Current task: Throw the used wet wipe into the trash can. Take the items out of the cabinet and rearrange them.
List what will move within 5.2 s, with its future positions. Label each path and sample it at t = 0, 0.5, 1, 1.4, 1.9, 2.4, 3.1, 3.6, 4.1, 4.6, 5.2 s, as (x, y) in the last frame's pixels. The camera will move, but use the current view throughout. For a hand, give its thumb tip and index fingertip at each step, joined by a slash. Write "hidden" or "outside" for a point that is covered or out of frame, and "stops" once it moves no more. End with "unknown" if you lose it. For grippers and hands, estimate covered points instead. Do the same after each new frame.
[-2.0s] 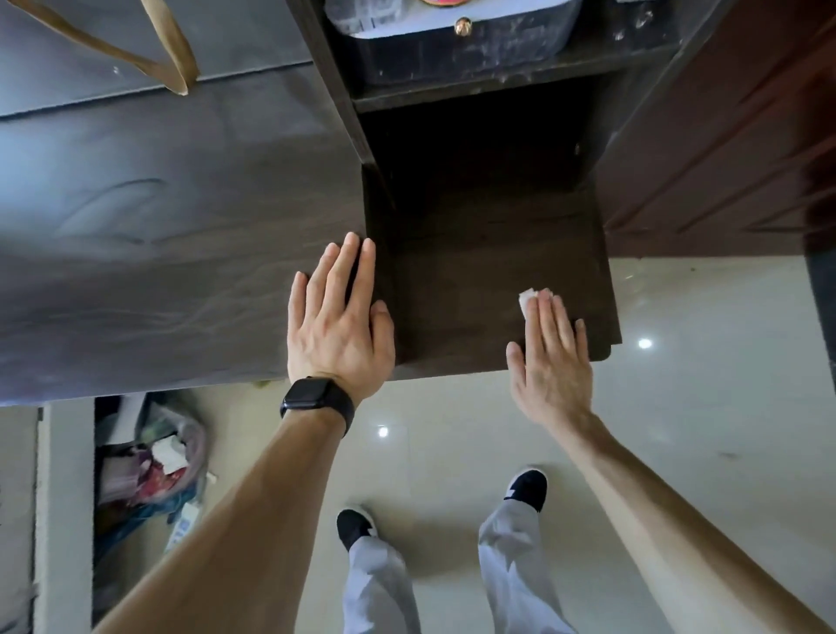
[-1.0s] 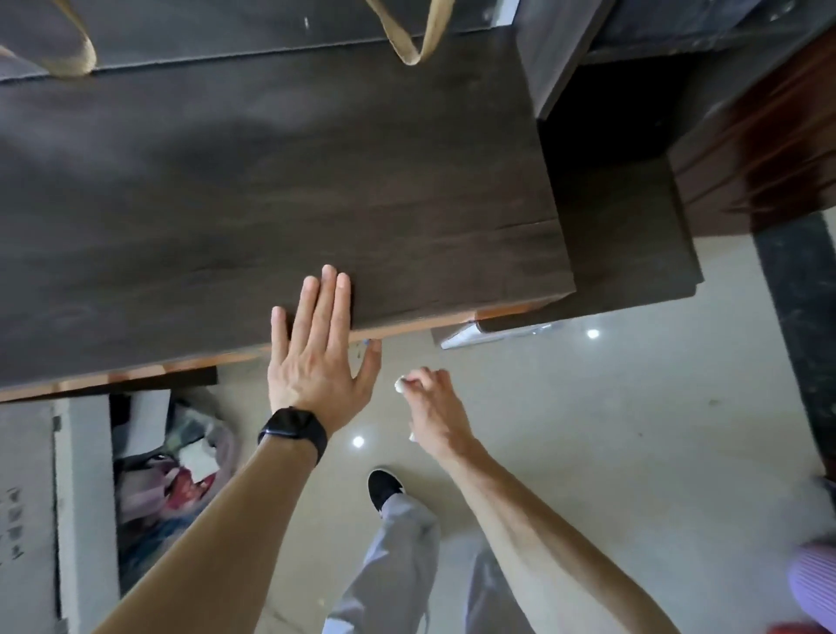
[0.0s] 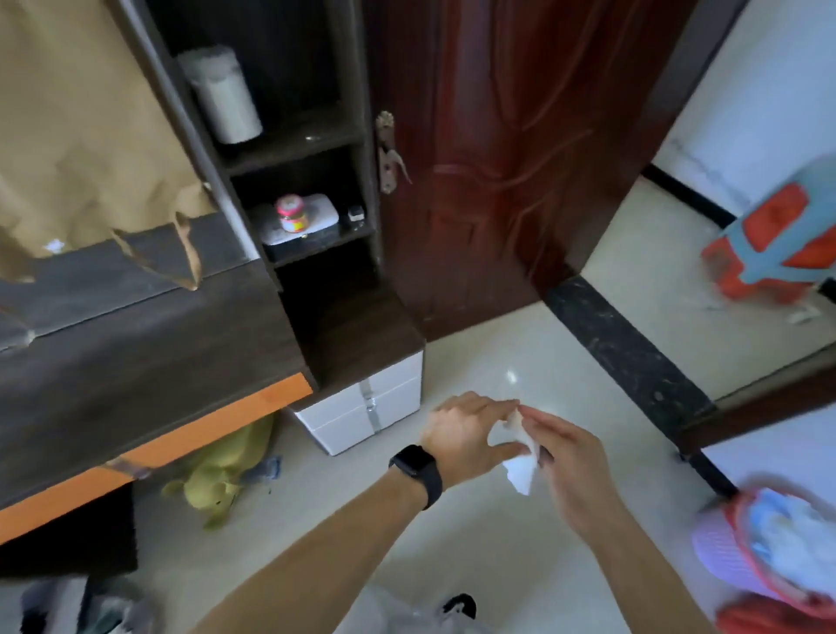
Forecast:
white wet wipe: (520, 461) outside outside outside outside outside hidden hidden hidden hidden hidden
narrow clear plastic case: (265, 225) (265, 225) (265, 225) (265, 225) (265, 225) (265, 225) (265, 225) (265, 225) (265, 225) (265, 225) (279, 243)
left hand: (526, 443)/(518, 404) outside outside outside outside outside (763, 320)/(756, 275) (402, 286)/(372, 249) (290, 244)/(266, 222) (283, 228)/(287, 252) (276, 236)/(286, 250)
right hand: (527, 424)/(518, 413) outside outside outside outside outside outside (545, 215)/(522, 190) (368, 198)/(350, 184) (307, 220)/(306, 196) (287, 216)/(303, 209)

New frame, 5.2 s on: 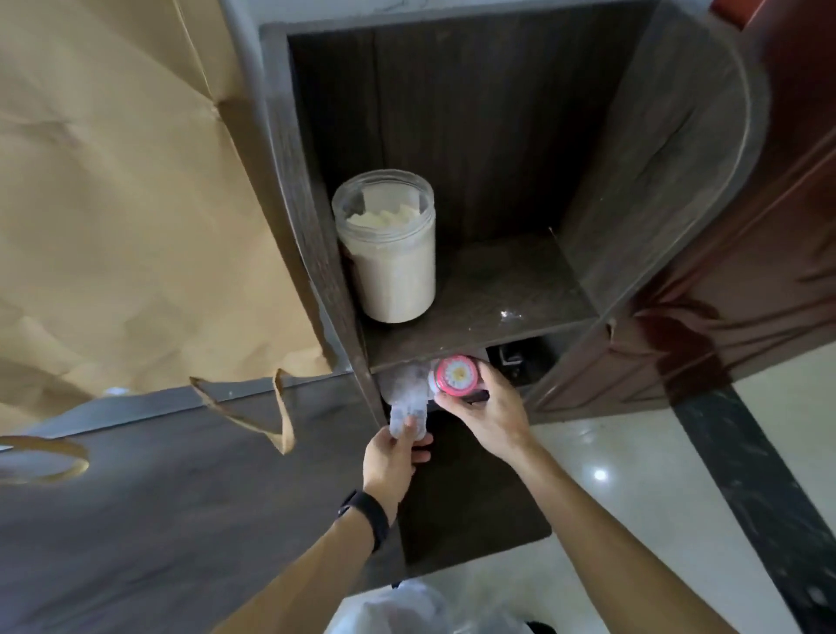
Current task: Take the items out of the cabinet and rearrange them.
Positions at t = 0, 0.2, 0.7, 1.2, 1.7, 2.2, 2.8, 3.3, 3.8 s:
small pink-lidded jar: (456, 376) (519, 449) (492, 520) (472, 510) stops
narrow clear plastic case: (409, 407) (449, 450) (468, 479) (455, 461) stops
white-lidded storage box: (431, 380) (431, 380) (431, 380) (431, 380) (431, 380) (435, 371) (446, 416) (332, 530) (154, 506)
left hand: (411, 413)/(419, 427) (432, 467)/(430, 485) (463, 477)/(455, 488) (439, 464)/(414, 453) (443, 462)/(426, 459) (414, 385)/(407, 411) (443, 439)/(439, 451) (310, 559)/(313, 573) (120, 533)/(134, 552)
right hand: (436, 398)/(456, 372) (491, 459)/(513, 448) (474, 530)/(502, 511) (458, 527)/(484, 488) (487, 472)/(500, 438) (475, 365)/(486, 354) (494, 448)/(502, 429) (402, 526)/(401, 504) (258, 510)/(262, 460)

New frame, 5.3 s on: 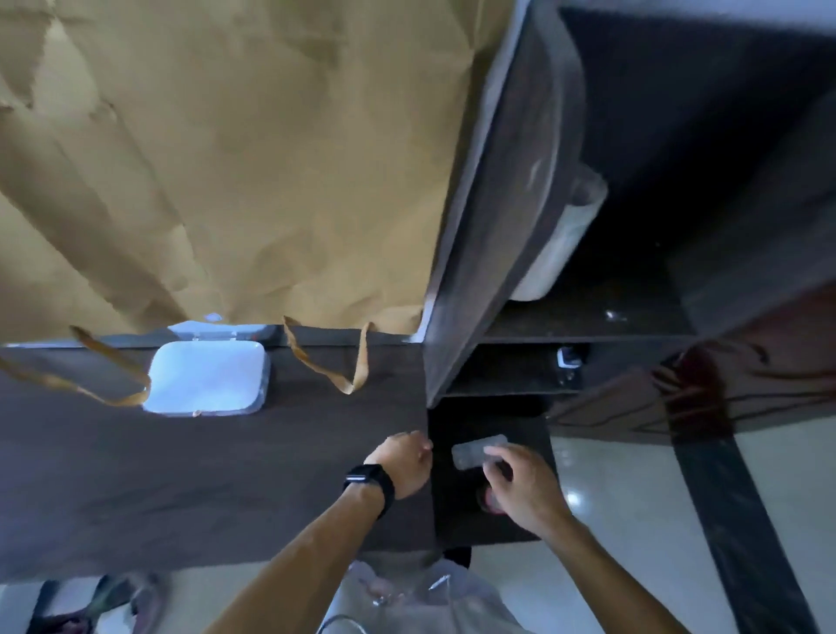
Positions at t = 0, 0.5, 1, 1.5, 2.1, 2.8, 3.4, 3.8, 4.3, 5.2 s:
small square glass bottle: (568, 359) (568, 359) (571, 387) (612, 488) (608, 489) (409, 455) (379, 442) (377, 435) (391, 354) (396, 351)
small black bottle: (582, 343) (582, 343) (582, 343) (584, 373) (586, 410) (344, 469) (318, 457) (324, 446) (358, 354) (369, 357)
left hand: (424, 449)/(429, 446) (510, 446)/(507, 385) (523, 415)/(518, 373) (584, 372)/(567, 322) (578, 427)/(576, 385) (351, 490)/(340, 448) (301, 501)/(292, 458) (316, 522)/(326, 463) (364, 399)/(366, 355) (395, 481)/(396, 457)
right hand: (484, 465)/(482, 452) (560, 385)/(575, 345) (569, 406)/(565, 383) (614, 493)/(615, 475) (604, 492)/(601, 474) (403, 462)/(403, 439) (376, 469)/(396, 434) (373, 494)/(377, 437) (380, 390)/(387, 354) (467, 464)/(452, 442)

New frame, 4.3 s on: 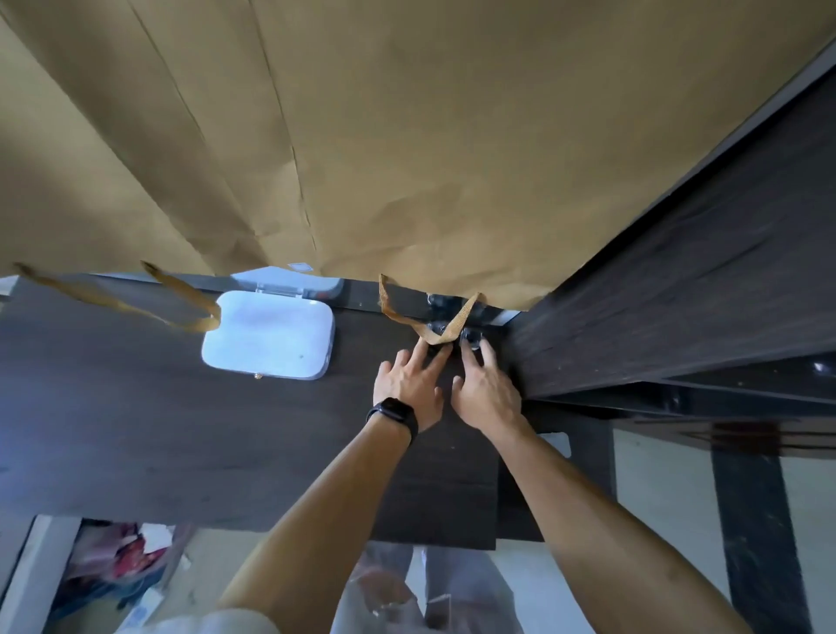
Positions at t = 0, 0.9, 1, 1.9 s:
left hand: (440, 387)/(446, 339) (477, 493)/(475, 463) (502, 509)/(502, 474) (781, 471)/(811, 378)
right hand: (456, 378)/(468, 338) (563, 491)/(544, 460) (611, 509)/(588, 472) (833, 481)/outside

